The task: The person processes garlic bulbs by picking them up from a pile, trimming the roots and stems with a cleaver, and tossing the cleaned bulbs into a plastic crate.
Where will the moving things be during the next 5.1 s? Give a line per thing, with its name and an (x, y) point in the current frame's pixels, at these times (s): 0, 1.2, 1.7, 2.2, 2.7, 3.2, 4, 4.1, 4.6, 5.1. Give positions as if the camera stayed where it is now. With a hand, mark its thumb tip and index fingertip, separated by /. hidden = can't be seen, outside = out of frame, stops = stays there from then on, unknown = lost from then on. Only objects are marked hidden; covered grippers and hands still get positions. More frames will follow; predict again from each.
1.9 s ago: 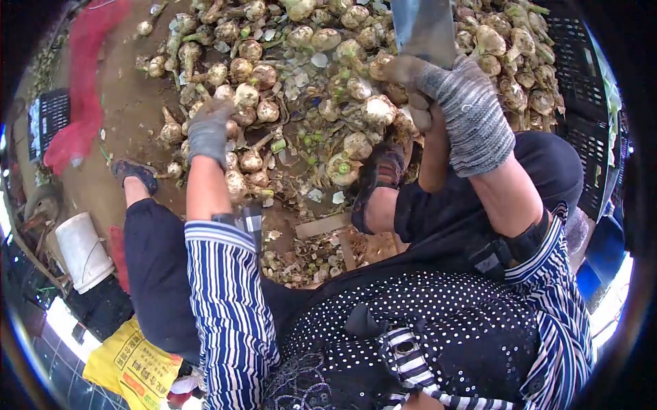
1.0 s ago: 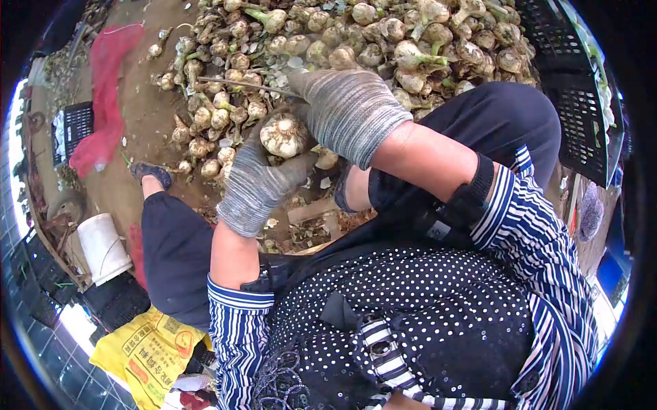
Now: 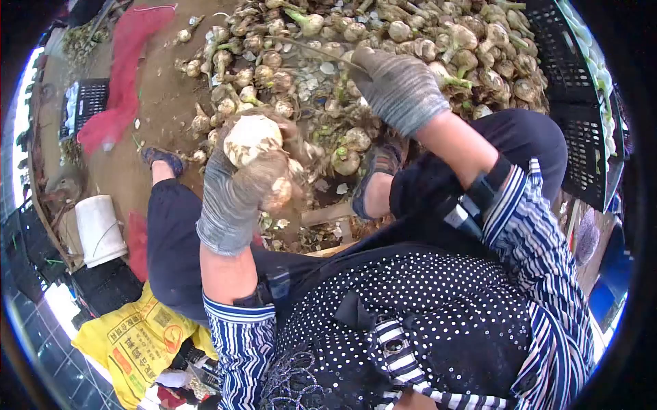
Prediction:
steel cleaver with wooden handle: (313, 51) (369, 17) (356, 37) (324, 78) (280, 153) (308, 66) (372, 34) (373, 32) (353, 46) (355, 43)
large white garlic bulb: (253, 140) (288, 59) hidden hidden hidden hidden hidden hidden hidden hidden
large dirt-streaked garlic bulb: hidden hidden (281, 103) (278, 96) (289, 117) (232, 129) (343, 86) (341, 83) (334, 78) (334, 78)
handful of brownish garlic bulbs: (275, 193) (297, 98) (290, 119) (284, 135) (290, 180) (257, 189) hidden hidden hidden (213, 147)
left hand: (281, 150)/(270, 113) (315, 61)/(309, 57) (292, 120)/(274, 100) (294, 112)/(273, 97) (302, 144)/(287, 115) (270, 158)/(236, 108) (341, 113)/(350, 79) (346, 106)/(344, 71) (240, 137)/(223, 130) (215, 136)/(212, 131)
right hand: (357, 74)/(362, 67) (378, 70)/(381, 59) (346, 78)/(363, 76) (353, 99)/(357, 90) (349, 134)/(334, 108) (341, 101)/(348, 88) (385, 72)/(388, 57) (383, 74)/(394, 56) (360, 81)/(374, 70) (364, 84)/(380, 70)

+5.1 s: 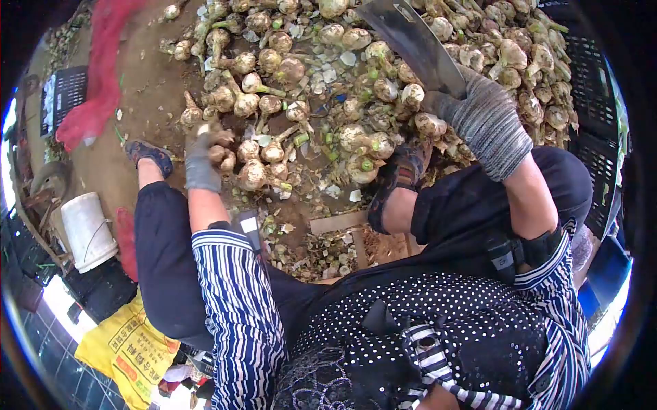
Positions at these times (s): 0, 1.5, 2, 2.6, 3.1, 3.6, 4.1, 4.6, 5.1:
steel cleaver with wooden handle: (416, 46) (399, 58) (346, 28) hidden (127, 355) hidden outside outside (230, 20)
handful of brownish garlic bulbs: (216, 146) (308, 133) (110, 299) (259, 380) (279, 366) hidden hidden hidden hidden
garlic bulb with thin stem: hidden hidden hidden hidden hidden hidden (172, 186) (189, 156) (140, 193)
left hand: (218, 133)/(212, 126) (309, 107)/(305, 101) (77, 300)/(68, 266) (251, 387)/(248, 382) (271, 376)/(269, 368) (212, 400)/(207, 390) (126, 195)/(140, 193) (190, 154)/(173, 159) (124, 184)/(133, 168)
right hand: (425, 97)/(437, 81) (424, 114)/(426, 93) (367, 113)/(376, 65) (200, 219)/(211, 157) (185, 329)/(188, 303) (71, 313)/(92, 312) (342, 3)/(316, 12) (336, 16)/(340, 27) (266, 127)/(275, 113)

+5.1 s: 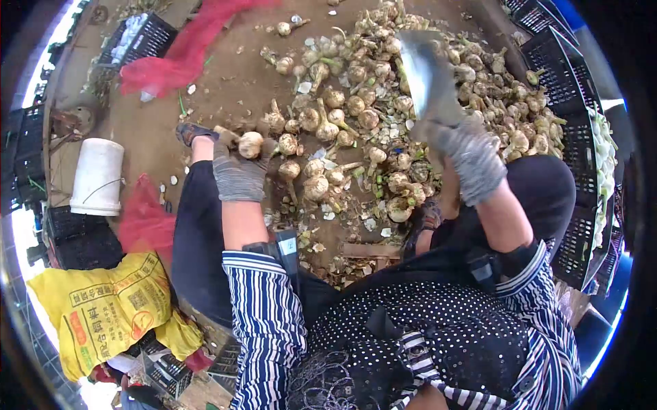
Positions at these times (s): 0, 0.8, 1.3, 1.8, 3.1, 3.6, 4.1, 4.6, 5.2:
steel cleaver with wooden handle: (429, 77) (380, 129) (363, 190) (376, 144) (407, 91) (335, 210) (352, 147) (351, 114) (457, 86)
garlic bulb with thin stem: (250, 145) (371, 153) (351, 163) (403, 213) hidden hidden hidden hidden hidden
large garlic bulb with thick stem: (315, 187) (315, 187) hidden hidden (318, 154) (339, 180) (344, 226) (276, 215) (313, 181)
left hand: (229, 132)/(241, 126) (339, 160)/(320, 142) (361, 194)/(361, 161) (409, 217)/(381, 169) (325, 162)/(320, 151) (358, 215)/(351, 174) (363, 232)/(358, 198) (302, 228)/(282, 176) (327, 180)/(314, 157)
right hand: (426, 131)/(423, 129) (392, 177)/(389, 158) (419, 190)/(418, 179) (422, 158)/(423, 146) (420, 137)/(416, 123) (395, 196)/(390, 185) (401, 160)/(394, 150) (369, 166)/(370, 151) (442, 133)/(437, 120)

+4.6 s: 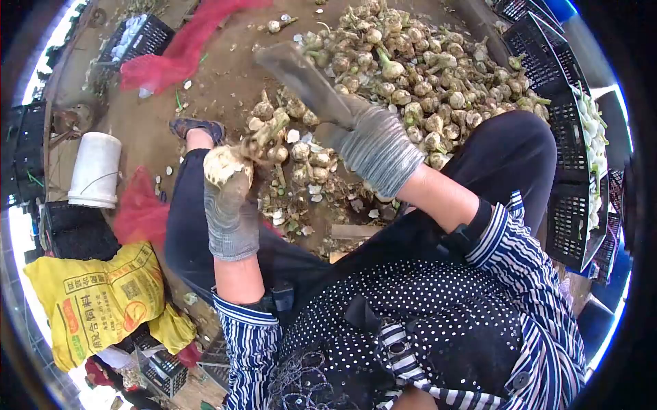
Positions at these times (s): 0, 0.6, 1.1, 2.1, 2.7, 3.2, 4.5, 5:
steel cleaver with wooden handle: (305, 84) (409, 52) (458, 94) (303, 146) (311, 172) (325, 95) (386, 79) (362, 87)
large garlic bulb with thick stem: (228, 166) (260, 142) hidden hidden hidden hidden hidden hidden
round garlic bulb with stem: hidden (308, 153) (292, 155) (308, 130) (304, 149) (245, 154) hidden hidden
garlic bulb with green stem: hidden hidden (321, 159) (321, 159) (321, 159) (321, 159) (319, 160) (286, 156)
garlic bulb with brown stem: hidden hidden (321, 175) (321, 175) (321, 175) (321, 175) (321, 175) (296, 192)
left hand: (248, 175)/(241, 138) (282, 141)/(274, 125) (303, 162)/(278, 146) (302, 148)/(317, 133) (325, 167)/(316, 140) (262, 156)/(254, 139) (328, 162)/(306, 152) (290, 162)/(287, 131)
right hand: (323, 129)/(328, 118) (397, 96)/(394, 88) (453, 84)/(444, 83) (358, 146)/(358, 128) (354, 153)/(343, 135) (343, 129)/(349, 119) (380, 102)/(384, 95) (382, 115)/(384, 108)

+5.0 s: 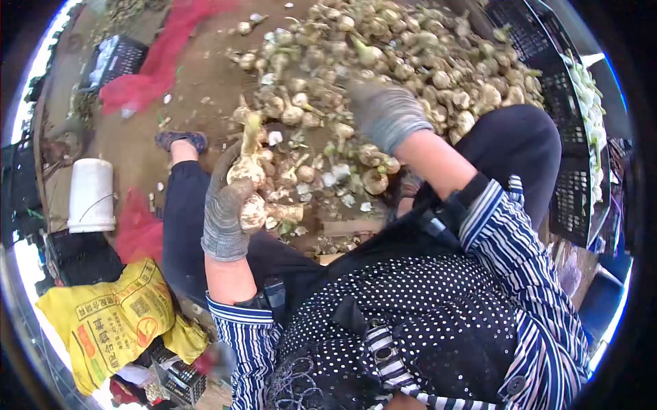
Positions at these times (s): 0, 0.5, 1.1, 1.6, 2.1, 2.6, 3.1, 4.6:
steel cleaver with wooden handle: (328, 80) (262, 141) (268, 127) (267, 164) (278, 190) (441, 45) (428, 89) (267, 139)
garlic bulb with green stem: (246, 172) (254, 171) (259, 156) (270, 153) (275, 164) (322, 103) hidden hidden
garlic bulb with brown stem: (254, 212) (259, 205) (259, 209) (275, 209) (283, 226) (327, 131) hidden hidden
small garlic bulb with stem: hidden (298, 172) (298, 172) (298, 172) (292, 175) (288, 177) (285, 179) (275, 155)
left hand: (252, 177)/(251, 141) (258, 173)/(270, 136) (259, 165)/(257, 137) (276, 173)/(263, 148) (289, 190)/(283, 166) (303, 97)/(319, 101) (291, 184)/(279, 166) (298, 164)/(294, 140)
right hand: (354, 108)/(356, 100) (318, 145)/(318, 129) (311, 149)/(311, 134) (321, 165)/(315, 151) (332, 159)/(315, 143) (426, 49)/(421, 35) (416, 58)/(408, 55) (318, 147)/(317, 140)

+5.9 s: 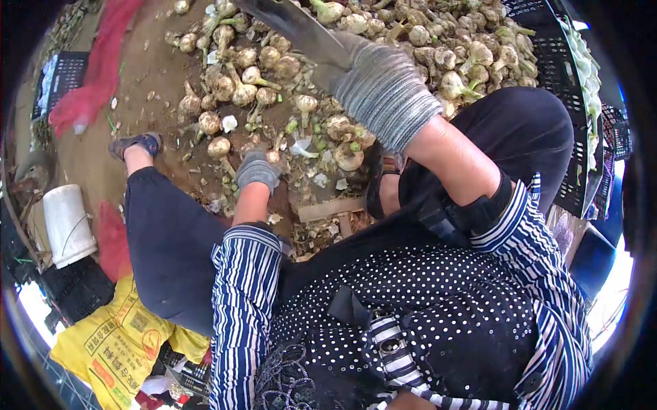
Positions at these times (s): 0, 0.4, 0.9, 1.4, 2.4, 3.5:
steel cleaver with wooden handle: (296, 29) (226, 123) (237, 114) (254, 83) (230, 139) (326, 3)
small brownish garlic bulb: (273, 157) (247, 138) (215, 159) (242, 197) (239, 198) (292, 155)
garlic bulb with long stem: hidden hidden hidden (223, 162) (221, 163) (268, 112)
left hand: (282, 165)/(259, 145) (268, 148)/(242, 124) (233, 165)/(200, 137) (232, 189)/(219, 137) (215, 171)/(231, 153) (307, 123)/(283, 102)
right hand: (323, 68)/(328, 51) (303, 120)/(302, 109) (294, 133)/(295, 117) (294, 117)/(309, 102) (294, 146)/(293, 134) (337, 49)/(345, 34)

